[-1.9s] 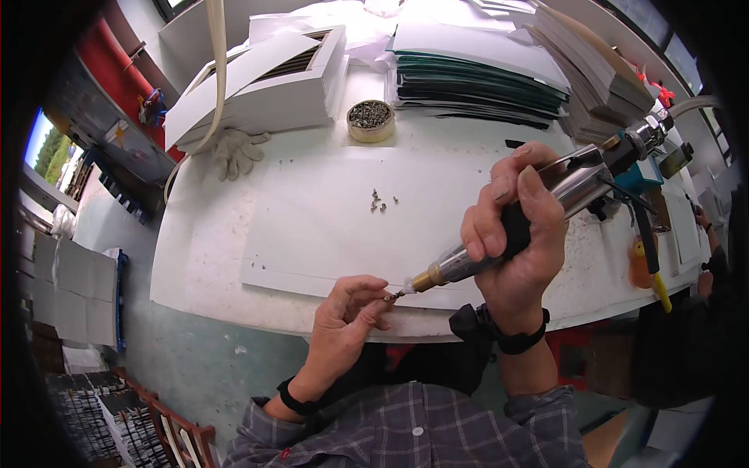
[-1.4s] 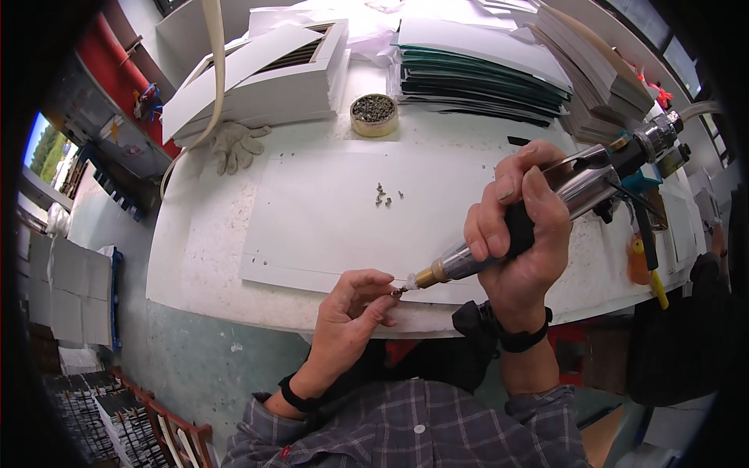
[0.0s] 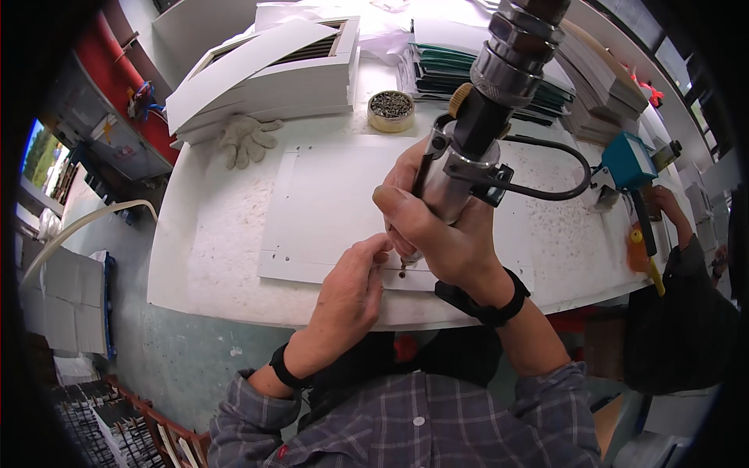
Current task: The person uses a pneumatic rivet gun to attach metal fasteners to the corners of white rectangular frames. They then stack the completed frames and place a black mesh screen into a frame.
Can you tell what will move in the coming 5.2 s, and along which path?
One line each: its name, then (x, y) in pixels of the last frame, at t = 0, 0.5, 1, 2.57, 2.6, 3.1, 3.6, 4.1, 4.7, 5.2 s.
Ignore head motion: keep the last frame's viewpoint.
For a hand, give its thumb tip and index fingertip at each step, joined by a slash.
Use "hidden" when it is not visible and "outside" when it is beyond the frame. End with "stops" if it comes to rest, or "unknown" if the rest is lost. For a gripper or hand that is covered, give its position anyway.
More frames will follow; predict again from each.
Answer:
pneumatic rivet gun: (459, 158) (563, 119) (590, 125) (543, 100) (544, 101) (542, 98) (470, 29) (446, 46) (437, 53) (516, 50)
small metal fastener: hidden hidden hidden (409, 213) (410, 212) (410, 213) (405, 174) (409, 172) (406, 152) (404, 150)
left hand: (376, 273)/(387, 241) (372, 218)/(379, 191) (393, 196)/(393, 189) (401, 177)/(407, 177) (401, 177)/(408, 177) (403, 177)/(409, 177) (396, 153)/(402, 154) (392, 151)/(405, 152) (373, 178)/(392, 150) (385, 195)/(387, 183)
right hand: (380, 194)/(393, 187) (498, 103)/(479, 83) (548, 104)/(532, 89) (548, 70)/(532, 54) (550, 71)/(531, 53) (543, 66)/(521, 49) (425, 17)/(423, 16) (404, 42)/(404, 44) (391, 54)/(402, 69) (481, 33)/(471, 32)

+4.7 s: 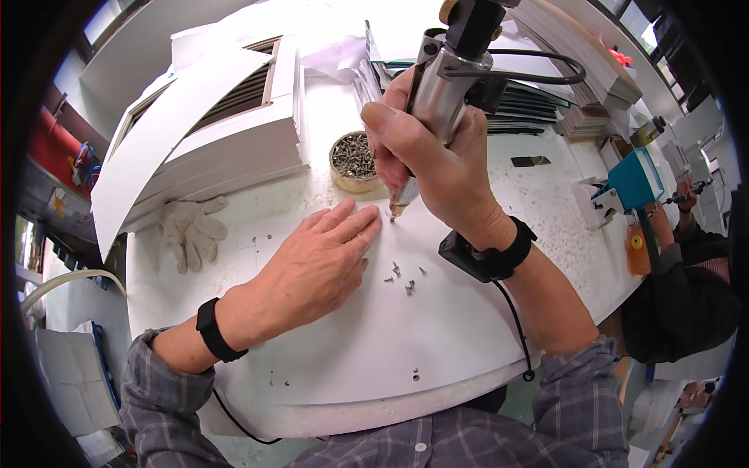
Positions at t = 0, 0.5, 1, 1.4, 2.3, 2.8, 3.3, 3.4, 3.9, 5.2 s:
pneumatic rivet gun: (441, 103) (589, 123) (675, 270) (643, 258) (659, 307) (662, 300) (662, 288) (661, 291) (655, 292) (676, 273)
small metal fastener: hidden hidden hidden hidden (487, 344) (490, 342) (526, 316) (527, 315) (527, 315) hidden
left hand: (357, 262)/(374, 220) (377, 283)/(377, 269) (390, 297)/(395, 290) (471, 348)/(465, 337) (486, 348)/(489, 332) (490, 345)/(493, 330) (515, 328)/(525, 310) (515, 329)/(526, 310) (515, 327)/(526, 312) (549, 331)/(544, 321)
right hand: (364, 114)/(383, 131) (546, 93)/(510, 73) (676, 249)/(664, 224) (648, 258)/(638, 255) (667, 280)/(661, 259) (666, 279)/(655, 266) (634, 282)/(637, 265) (632, 284)/(635, 268) (629, 286)/(632, 268) (671, 257)/(656, 242)

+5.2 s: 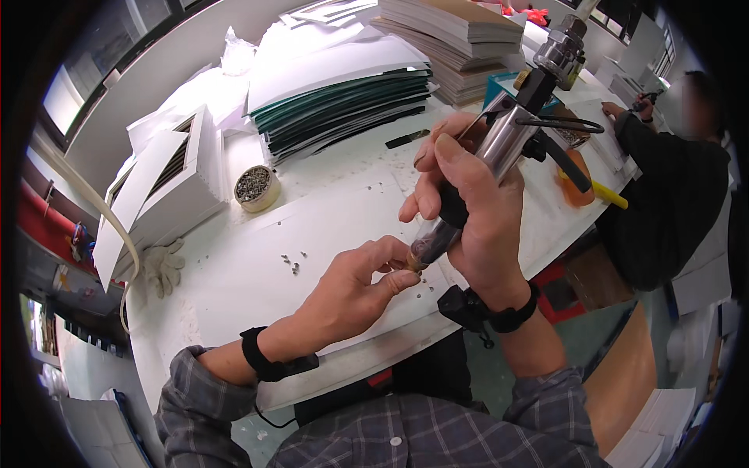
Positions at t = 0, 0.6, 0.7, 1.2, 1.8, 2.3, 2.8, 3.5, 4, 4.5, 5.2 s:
pneumatic rivet gun: (497, 150) (499, 156) (500, 151) (515, 142) (487, 143) (483, 146) (486, 147) (458, 113) (446, 126) (428, 132) (452, 128)
small metal fastener: hidden hidden hidden hidden (373, 280) (376, 281) (378, 279) (403, 242) (404, 239) (402, 232) hidden
left hand: (415, 278)/(414, 271) (273, 261)/(277, 245) (278, 261)/(282, 252) (301, 269)/(294, 261) (357, 272)/(354, 262) (361, 270)/(360, 262) (364, 269)/(365, 261) (383, 249)/(391, 229) (384, 246)/(392, 228) (367, 236)/(376, 217) (288, 267)/(291, 257)
right hand: (453, 135)/(438, 134) (480, 120)/(464, 121) (484, 117)/(467, 120) (504, 99)/(487, 89) (473, 103)/(453, 96) (467, 109)/(447, 108) (468, 109)/(446, 106) (409, 106)/(404, 101) (389, 129)/(391, 125) (376, 147)/(385, 148) (408, 114)/(398, 111)

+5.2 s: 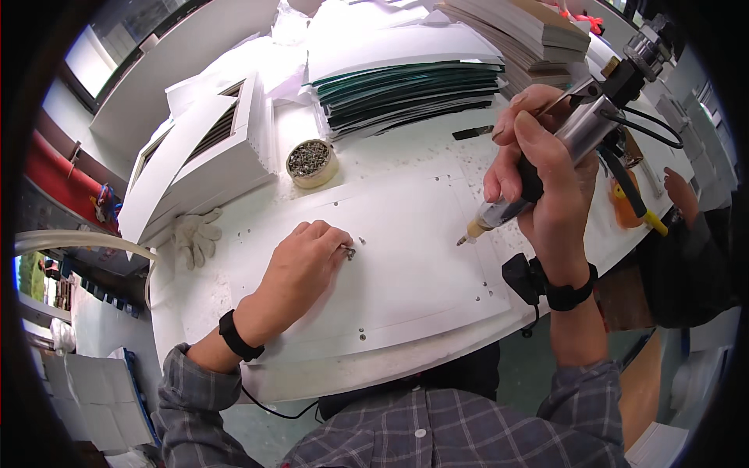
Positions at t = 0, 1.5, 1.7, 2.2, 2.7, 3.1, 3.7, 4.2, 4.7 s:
pneumatic rivet gun: (568, 143) (561, 144) (562, 143) (491, 69) (488, 75) (490, 90) (518, 89) (565, 132) (394, 267)
small metal fastener: hidden (402, 267) (406, 265) (448, 192) (448, 186) (455, 175) (455, 198) (455, 198) hidden
left hand: (341, 253)/(346, 242) (396, 262)/(398, 248) (402, 264)/(399, 248) (436, 189)/(440, 178) (434, 187)/(440, 177) (394, 163)/(410, 148) (351, 249)/(357, 239) (348, 252)/(344, 244) (245, 351)/(239, 349)
right hand: (529, 117)/(511, 110) (544, 107)/(518, 95) (541, 109)/(519, 95) (445, 64)/(440, 68) (445, 71)/(442, 76) (444, 87)/(452, 100) (477, 84)/(469, 81) (550, 89)/(528, 79) (382, 227)/(361, 208)

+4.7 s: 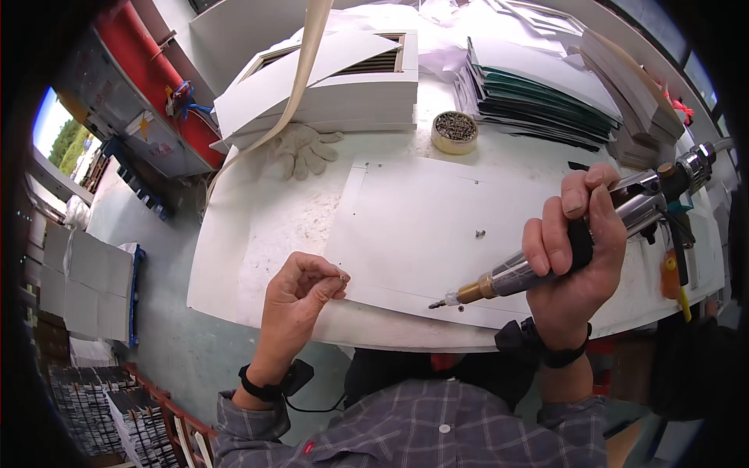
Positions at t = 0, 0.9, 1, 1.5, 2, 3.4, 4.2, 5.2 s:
pneumatic rivet gun: (599, 222) (440, 199) (429, 192) (318, 160) (312, 172) (649, 168) (641, 169) (443, 114)
small metal fastener: (345, 277) (371, 297) (372, 296) (363, 261) (337, 269) (380, 287) stops
left hand: (340, 278)/(331, 273) (339, 299)/(336, 288) (339, 299)/(334, 287) (332, 271)/(333, 253) (320, 274)/(322, 247) (471, 217)/(483, 203) (444, 245)/(441, 232) (362, 277)/(357, 261)
right hand: (607, 192)/(588, 176) (422, 153)/(406, 143) (408, 151)/(393, 141) (261, 178)/(266, 163) (261, 195)/(271, 187) (631, 139)/(615, 138) (615, 145)/(602, 145) (401, 92)/(394, 102)

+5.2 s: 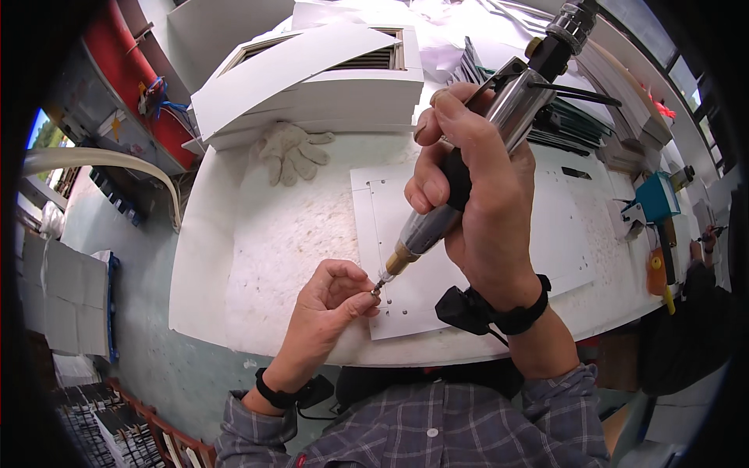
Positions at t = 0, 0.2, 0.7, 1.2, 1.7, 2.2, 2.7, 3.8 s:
pneumatic rivet gun: (497, 131) (496, 132) (430, 100) (398, 116) (395, 118) (376, 133) (386, 137) (661, 184)
small metal fastener: (376, 291) (379, 291) (383, 248) (382, 238) (382, 239) (381, 246) hidden hidden
left hand: (369, 294)/(361, 276) (373, 294)/(365, 277) (371, 274)/(371, 246) (367, 270)/(369, 236) (365, 270)/(368, 234) (360, 270)/(358, 234) (370, 290)/(373, 268) (493, 219)/(499, 212)
right hand: (456, 99)/(437, 109) (453, 103)/(435, 112) (364, 105)/(362, 110) (335, 124)/(340, 136) (336, 127)/(338, 137) (316, 163)/(341, 174) (339, 161)/(338, 158) (651, 156)/(639, 158)

